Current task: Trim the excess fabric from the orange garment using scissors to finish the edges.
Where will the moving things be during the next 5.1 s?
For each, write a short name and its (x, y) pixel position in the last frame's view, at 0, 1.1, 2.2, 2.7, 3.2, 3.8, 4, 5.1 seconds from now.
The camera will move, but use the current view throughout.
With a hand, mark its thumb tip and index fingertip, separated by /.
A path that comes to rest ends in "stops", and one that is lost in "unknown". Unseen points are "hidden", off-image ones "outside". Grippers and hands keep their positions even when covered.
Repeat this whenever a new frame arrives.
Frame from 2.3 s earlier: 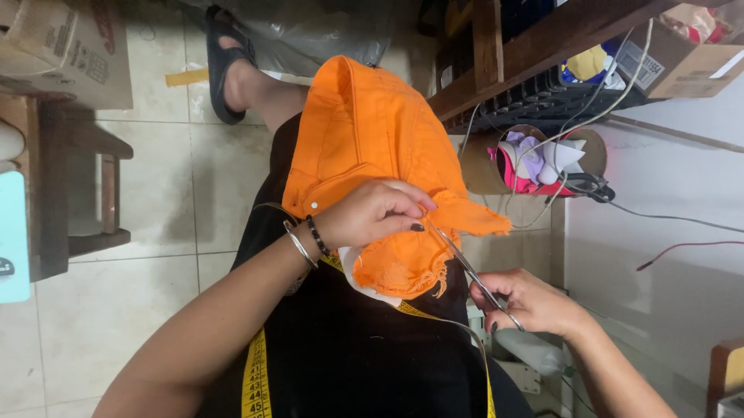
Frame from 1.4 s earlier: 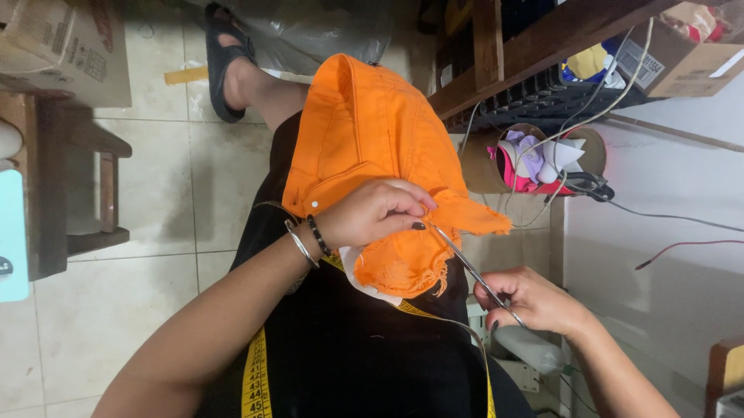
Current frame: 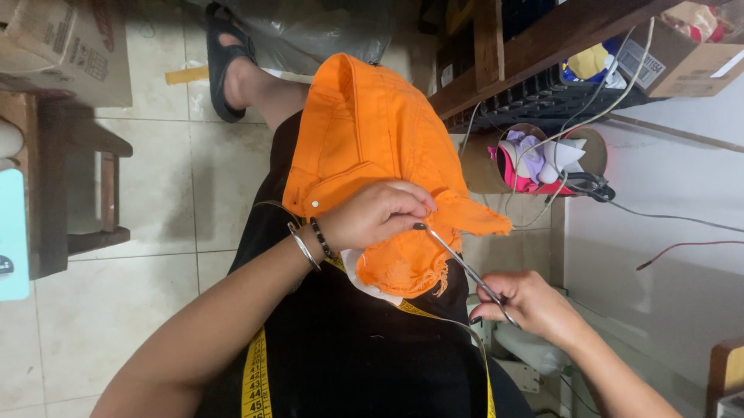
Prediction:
orange denim shorts: (378, 171) (376, 171) (384, 167) (383, 180) (386, 169) (384, 172) (381, 176) (393, 180)
metal scissors: (471, 273) (469, 271) outside hidden hidden hidden hidden outside
left hand: (424, 224)/(426, 220) (424, 226)/(420, 222) (417, 204)/(420, 200) (423, 219)/(427, 216) (423, 215)/(422, 213) (431, 234)/(419, 218) (427, 226)/(420, 225) (434, 215)/(434, 218)
right hand: (470, 314)/(493, 309) (471, 329)/(487, 308) outside (429, 231)/(430, 205) (427, 226)/(437, 213) (442, 220)/(438, 218) (446, 222)/(446, 221) outside

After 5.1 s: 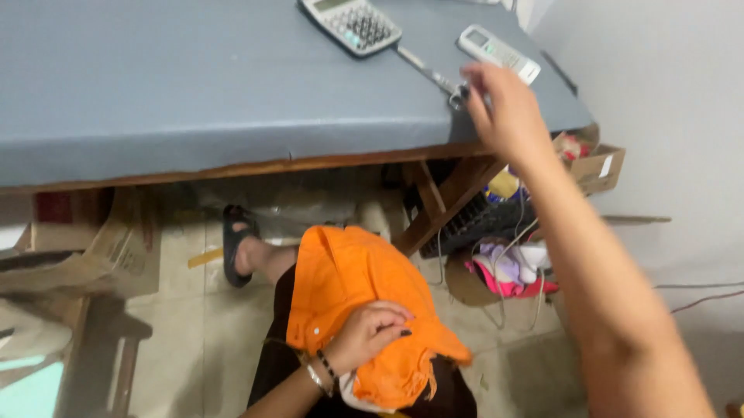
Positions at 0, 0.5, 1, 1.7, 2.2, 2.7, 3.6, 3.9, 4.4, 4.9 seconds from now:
orange denim shorts: (366, 304) (356, 301) (354, 297) (354, 295) (351, 295) (351, 294) (351, 295) (350, 295) (351, 299) (354, 282)
metal scissors: (442, 82) hidden hidden (452, 368) (446, 374) (450, 374) (451, 374) (448, 372) (462, 312) (444, 63)
left hand: (404, 326)/(406, 329) (402, 331)/(400, 330) (400, 326)/(398, 325) (397, 325)/(403, 329) (396, 325)/(399, 328) (399, 322)/(395, 333) (398, 324)/(399, 331) (399, 327)/(398, 332) (397, 326)/(397, 327) (383, 309)/(380, 316)

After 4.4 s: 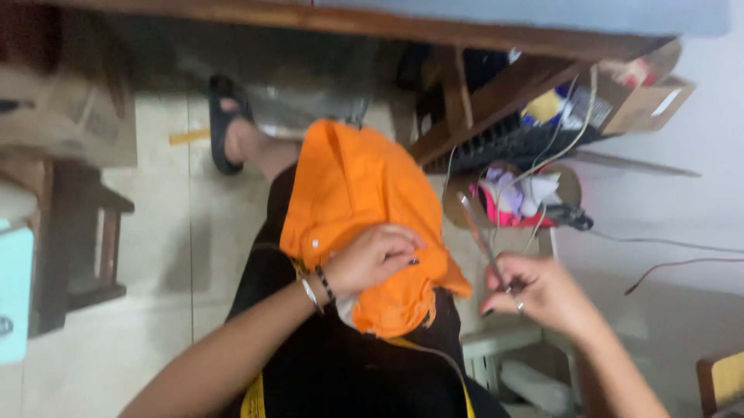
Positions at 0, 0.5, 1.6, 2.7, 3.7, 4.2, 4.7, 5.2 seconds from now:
orange denim shorts: (365, 219) (375, 204) (376, 204) (378, 206) (376, 202) stops
metal scissors: (491, 255) outside hidden hidden hidden (482, 277) (461, 295) (462, 294)
left hand: (413, 257)/(412, 257) (405, 240)/(399, 247) (408, 252)/(408, 252) (432, 237)/(432, 236) (418, 236)/(420, 241) (417, 236)/(425, 239) (417, 239)/(421, 242) (418, 239)/(420, 242)
right hand: (478, 302)/(502, 287) outside (442, 235)/(443, 232) (436, 201)/(437, 194) (652, 53)/(655, 15) (495, 324)/(473, 306) (466, 341)/(470, 326) (467, 342)/(472, 327)

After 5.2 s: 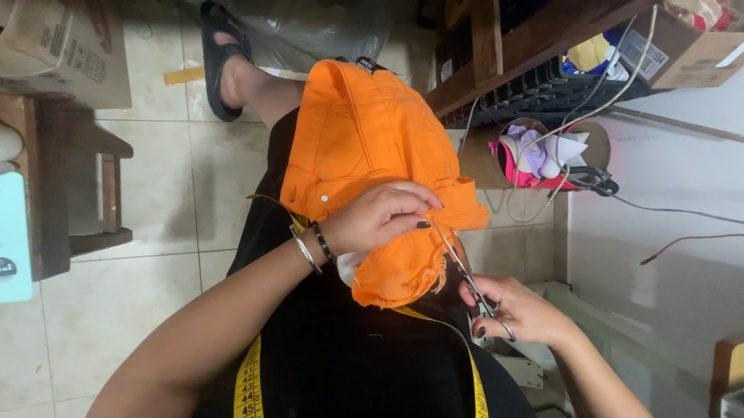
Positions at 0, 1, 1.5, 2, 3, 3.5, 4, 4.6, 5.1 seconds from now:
metal scissors: (467, 278) (470, 266) (573, 194) hidden hidden hidden hidden hidden hidden
left hand: (425, 219)/(427, 222) (428, 221)/(424, 222) (425, 219)/(414, 226) (415, 208)/(408, 203) (428, 229)/(417, 228) (418, 214)/(421, 171) (352, 212)/(339, 201) (375, 171)/(395, 164) (425, 199)/(400, 181)
right hand: (469, 328)/(475, 310) (471, 323)/(477, 305) (546, 251)/(554, 205) unknown

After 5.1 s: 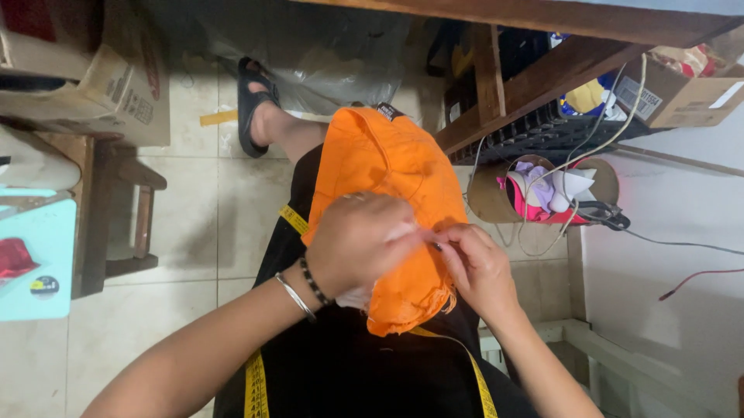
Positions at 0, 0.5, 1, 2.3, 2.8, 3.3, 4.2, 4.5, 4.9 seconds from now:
orange denim shorts: (387, 209) (385, 215) (394, 219) (391, 223) (390, 213) (385, 211) (393, 211) stops
left hand: (429, 238)/(407, 221) (420, 245)/(408, 243) (411, 238)/(407, 240) (424, 240)/(419, 245) (415, 239)/(420, 239) (415, 235)/(419, 237) (423, 236)/(428, 241) stops
right hand: (437, 245)/(435, 239) (444, 237)/(444, 234) (496, 249)/(496, 245) outside unknown

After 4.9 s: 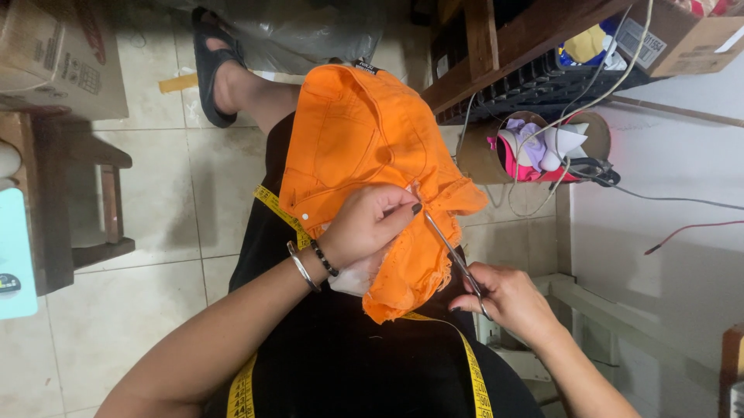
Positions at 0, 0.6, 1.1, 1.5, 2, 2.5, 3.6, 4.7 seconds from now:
metal scissors: (459, 262) (469, 269) (460, 263) (457, 257) (450, 189) (443, 182) (454, 158) (459, 264)
right hand: (452, 305)/(472, 294) (458, 320)/(478, 300) (453, 311)/(470, 294) (451, 303)/(471, 290) (428, 218)/(430, 193) (431, 203)/(438, 203) (437, 190)/(450, 184) (455, 309)/(475, 293)

